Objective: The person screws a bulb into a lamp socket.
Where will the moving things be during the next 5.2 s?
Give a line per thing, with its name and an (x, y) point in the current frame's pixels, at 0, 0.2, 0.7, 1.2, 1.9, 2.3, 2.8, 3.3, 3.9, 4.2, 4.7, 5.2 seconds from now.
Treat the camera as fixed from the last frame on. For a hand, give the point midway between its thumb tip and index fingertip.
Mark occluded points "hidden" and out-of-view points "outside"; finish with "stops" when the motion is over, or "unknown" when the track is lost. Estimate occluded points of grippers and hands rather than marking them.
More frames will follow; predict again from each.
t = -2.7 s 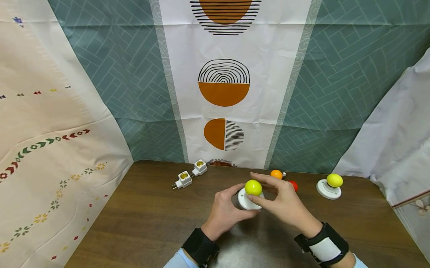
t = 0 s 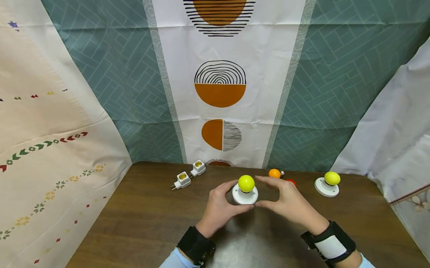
yellow light bulb: (247, 183) (247, 184) (251, 189) (254, 193) (273, 192) (304, 197) (339, 199) (341, 200) (343, 203) stops
round white lamp socket base: (245, 196) (245, 196) (250, 201) (251, 204) (269, 202) (300, 206) (333, 209) (336, 211) stops
left hand: (244, 194) (245, 194) (248, 199) (250, 202) (236, 187) (227, 185) (224, 185) unknown
right hand: (255, 192) (255, 193) (250, 200) (250, 206) (269, 203) (301, 210) (337, 214) (339, 215) (340, 217) (339, 217) (345, 196) (299, 186)

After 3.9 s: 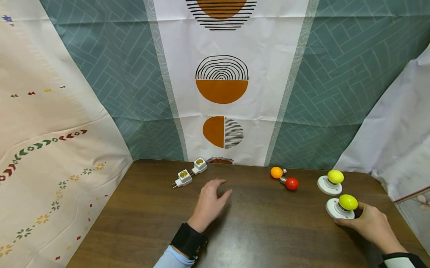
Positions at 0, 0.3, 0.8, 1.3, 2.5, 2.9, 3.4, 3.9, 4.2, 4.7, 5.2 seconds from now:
white plug-in lamp socket: (184, 178) (184, 178) (184, 178) (184, 178) (184, 177) (185, 177) (187, 180) (194, 181) (204, 179) (228, 189) (239, 196)
left hand: (226, 186) (226, 187) (226, 186) (226, 184) (182, 173) (185, 178) (186, 183) (193, 184) (203, 181) (227, 192) (237, 199)
right hand: (344, 215) (343, 215) (350, 195) (303, 185) (279, 199) (282, 198) (283, 196) (289, 187) (291, 181) (288, 179) (285, 183)

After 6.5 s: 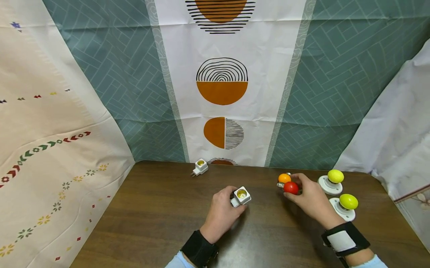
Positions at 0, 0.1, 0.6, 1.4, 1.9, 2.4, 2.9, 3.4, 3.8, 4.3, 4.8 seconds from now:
red light bulb: (290, 188) (288, 186) (271, 184) (256, 195) (254, 196) (254, 194) stops
left hand: (240, 199) (241, 200) (244, 202) (248, 204) stops
right hand: (287, 186) (284, 186) (267, 184) (251, 196) (250, 198) (249, 197) (250, 192) stops

